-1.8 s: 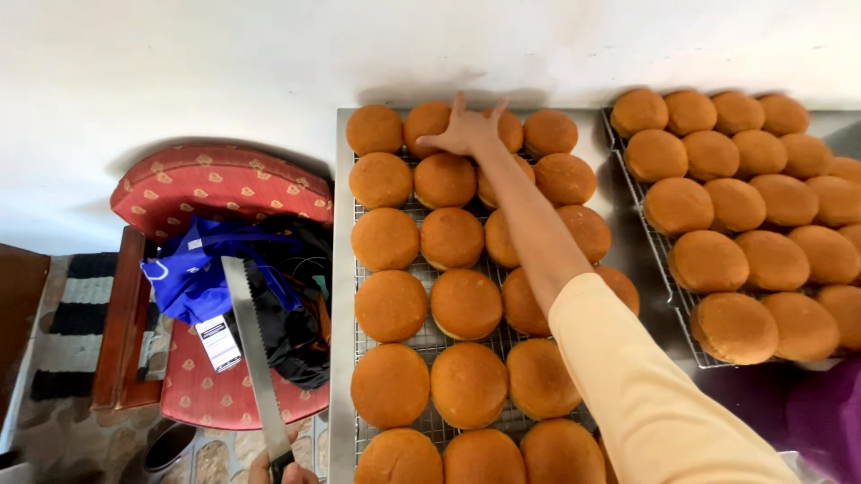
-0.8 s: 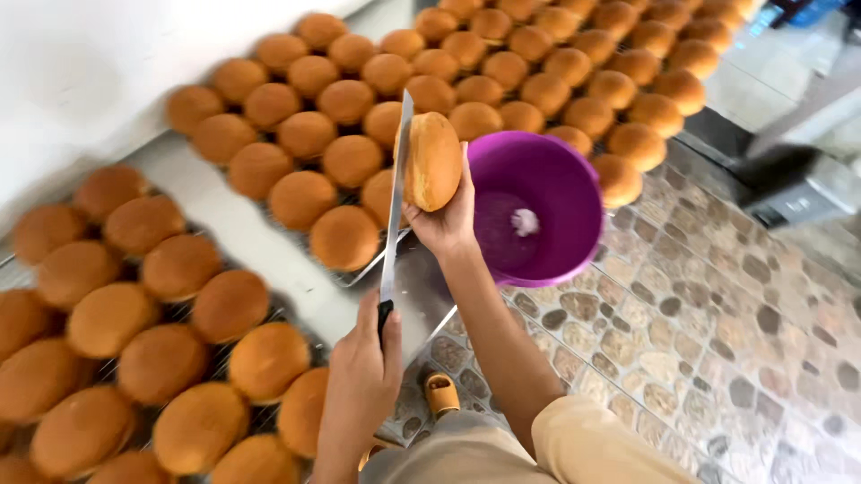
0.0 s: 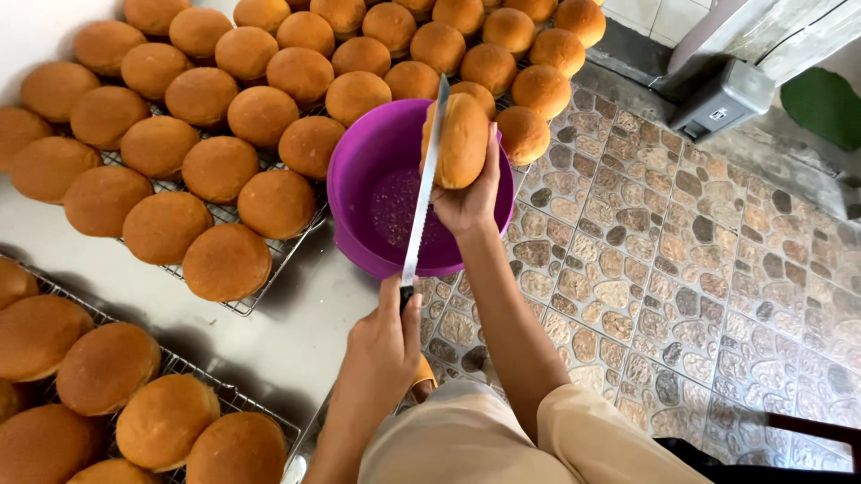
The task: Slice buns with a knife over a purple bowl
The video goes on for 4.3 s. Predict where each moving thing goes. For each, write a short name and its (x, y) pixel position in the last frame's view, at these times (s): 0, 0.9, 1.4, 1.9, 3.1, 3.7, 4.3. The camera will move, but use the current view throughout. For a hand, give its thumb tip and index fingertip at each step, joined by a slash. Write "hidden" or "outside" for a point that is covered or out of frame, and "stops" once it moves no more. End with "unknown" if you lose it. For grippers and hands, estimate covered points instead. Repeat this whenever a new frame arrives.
serrated bread knife with black handle: (422, 202) (414, 200) (417, 219) (410, 220) hidden outside (287, 221)
round golden bun: (455, 140) (431, 157) (428, 144) (416, 135) outside stops
round golden bun: outside outside outside outside outside outside (329, 140)
left hand: (416, 302)/(411, 279) (417, 238)/(410, 245) (420, 249)/(416, 253) (406, 261)/(400, 258) unknown
right hand: (494, 128)/(448, 123) (465, 132)/(441, 142) (459, 120)/(433, 128) (450, 109)/(431, 121) outside outside (354, 123)/(315, 133)

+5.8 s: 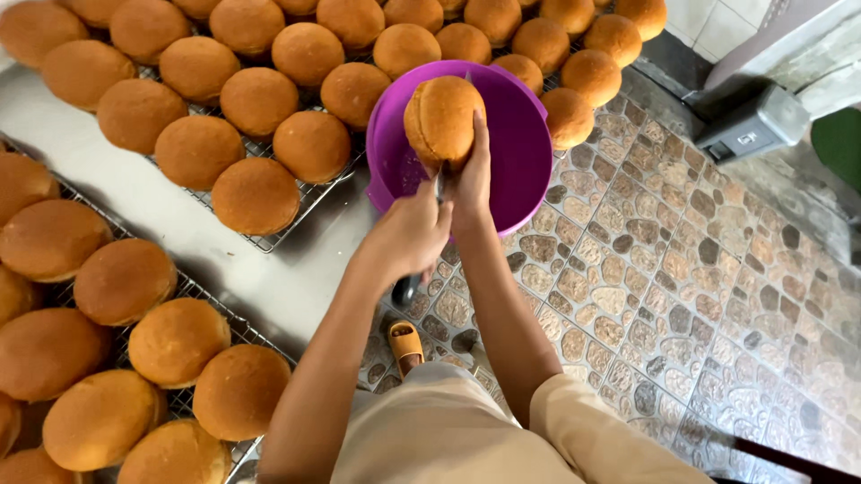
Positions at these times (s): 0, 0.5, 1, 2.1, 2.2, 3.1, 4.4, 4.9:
serrated bread knife with black handle: (440, 181) (384, 246) outside outside outside (316, 208) (452, 177) (447, 192)
round golden bun: (444, 121) (470, 86) outside outside stops
round golden bun: outside outside outside outside outside (357, 132) (468, 130) (463, 121)
left hand: (455, 217)/(443, 220) (360, 295)/(340, 308) outside outside outside (324, 322)/(323, 295) (462, 211)/(449, 216) (452, 220)/(443, 222)
right hand: (480, 104)/(452, 110) (491, 70)/(483, 73) outside outside outside (392, 123)/(344, 119) (501, 113)/(478, 110) (496, 102)/(471, 95)

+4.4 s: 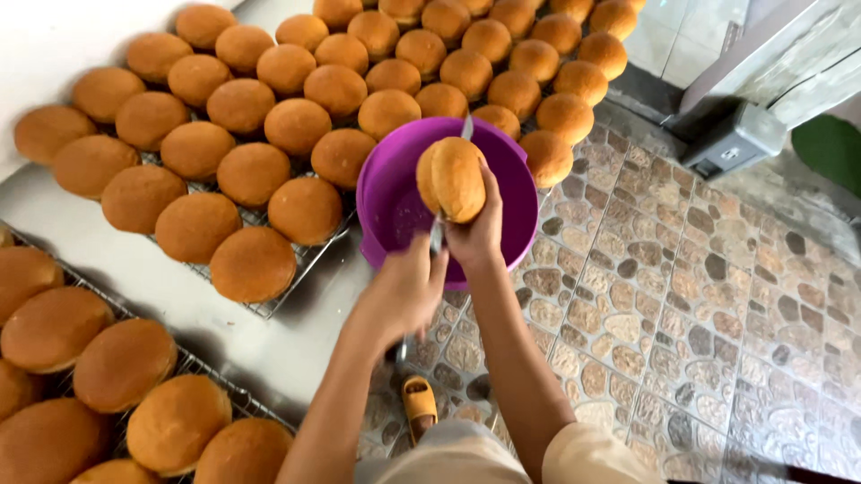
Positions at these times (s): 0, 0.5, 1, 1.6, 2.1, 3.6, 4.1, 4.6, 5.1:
serrated bread knife with black handle: (439, 226) (435, 241) (393, 284) (362, 235) (381, 235) hidden outside outside (332, 246)
round golden bun: (452, 179) (445, 172) (472, 163) (449, 164) (457, 170) outside outside stops
round golden bun: outside outside outside outside outside outside outside outside (358, 183)
left hand: (451, 258)/(440, 263) (443, 267)/(436, 270) (368, 333)/(358, 324) (353, 312)/(341, 309) (374, 299)/(359, 315) unknown
right hand: (481, 161)/(460, 159) (475, 152)/(451, 147) (498, 141)/(489, 145) (473, 164)/(472, 157) (482, 164)/(476, 160) outside outside outside (406, 161)/(339, 164)

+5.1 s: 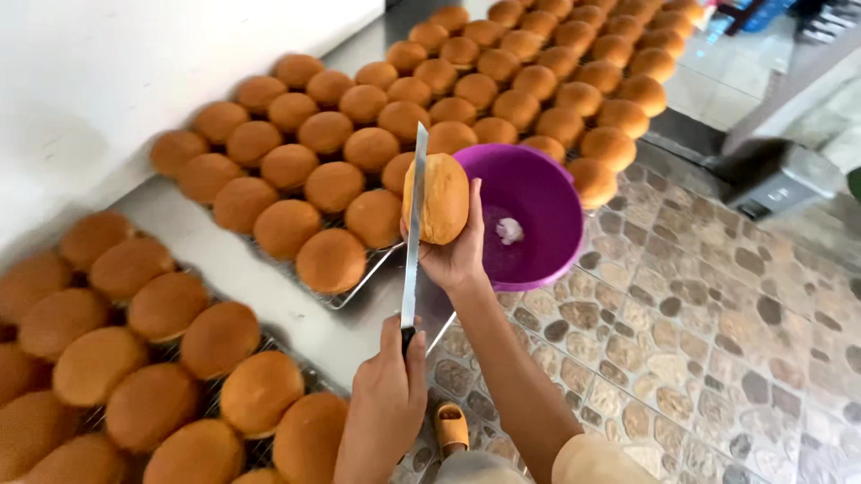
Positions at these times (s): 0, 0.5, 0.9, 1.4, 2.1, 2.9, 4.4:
serrated bread knife with black handle: (413, 249) (493, 202) (494, 212) (496, 227) (466, 278) outside (401, 243)
round golden bun: (436, 198) (509, 202) (505, 202) (500, 187) (515, 155) outside hidden
round golden bun: outside outside outside outside outside outside (429, 190)
left hand: (419, 341)/(417, 328) (492, 246)/(481, 248) (503, 240)/(491, 243) (501, 249)/(490, 255) (455, 332)/(441, 342) outside (406, 331)/(406, 318)
right hand: (476, 181)/(417, 183) (537, 185)/(512, 188) (533, 182)/(509, 186) (529, 166)/(505, 173) (540, 142)/(528, 146) outside (465, 175)/(413, 176)

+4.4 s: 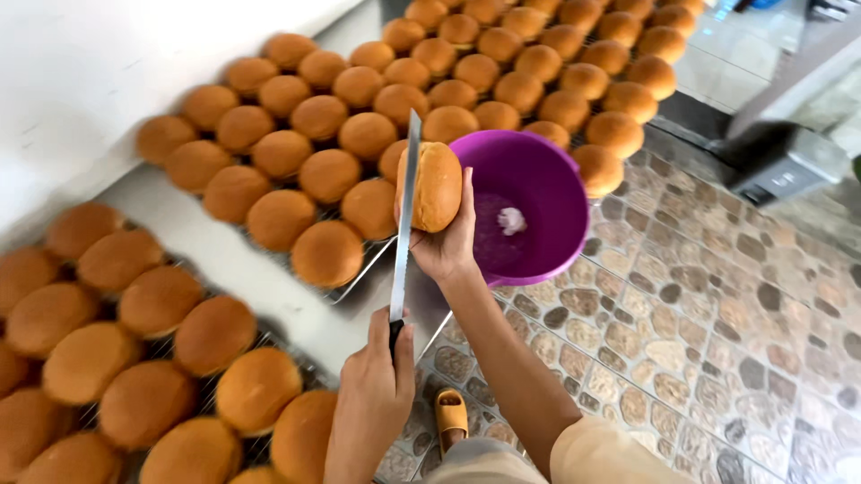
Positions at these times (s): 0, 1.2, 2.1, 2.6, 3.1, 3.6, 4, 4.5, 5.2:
serrated bread knife with black handle: (402, 242) (497, 232) (470, 273) outside outside outside (161, 379) (472, 235) (516, 220)
round golden bun: (430, 186) (518, 166) (521, 153) (52, 376) outside outside stops
round golden bun: outside outside outside outside outside outside (251, 250) (489, 185) (530, 176)
left hand: (408, 333)/(408, 319) (505, 255)/(492, 265) (456, 323)/(440, 337) outside outside outside outside/(212, 462) (471, 324)/(466, 318) (515, 255)/(503, 265)
right hand: (468, 169)/(414, 170) (547, 153)/(519, 159) (553, 140)/(530, 146) (77, 330)/(73, 292) outside outside (269, 229)/(225, 239) (536, 173)/(477, 170) (560, 157)/(529, 162)

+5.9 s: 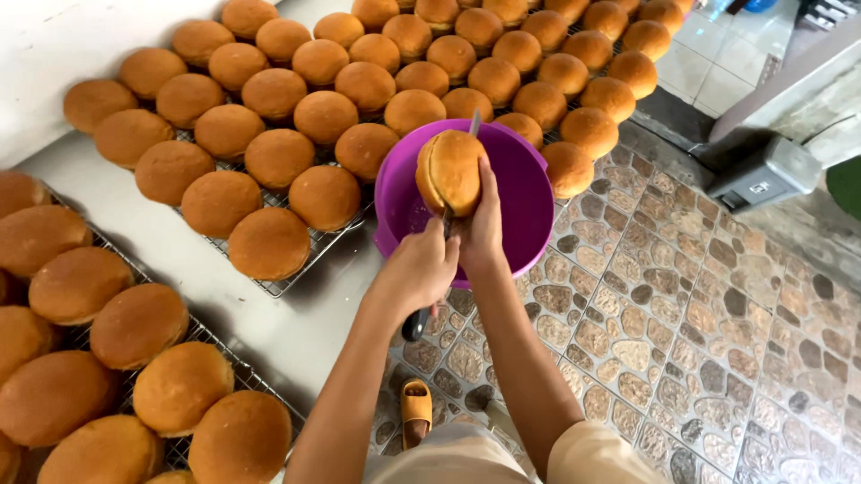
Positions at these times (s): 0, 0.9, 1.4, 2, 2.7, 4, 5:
serrated bread knife with black handle: (447, 219) (273, 355) outside outside (130, 363) (452, 203) (464, 255)
round golden bun: (452, 172) (399, 139) outside outside outside hidden hidden
round golden bun: outside outside outside outside (204, 285) (462, 184) (486, 161)
left hand: (456, 249)/(447, 257) (267, 455)/(268, 447) outside outside outside/(183, 478) (455, 234)/(442, 243) (455, 305)/(447, 302)
right hand: (482, 151)/(457, 157) (416, 134)/(413, 129) outside outside (247, 251)/(179, 265) (497, 167)/(469, 169) (520, 148)/(489, 159)

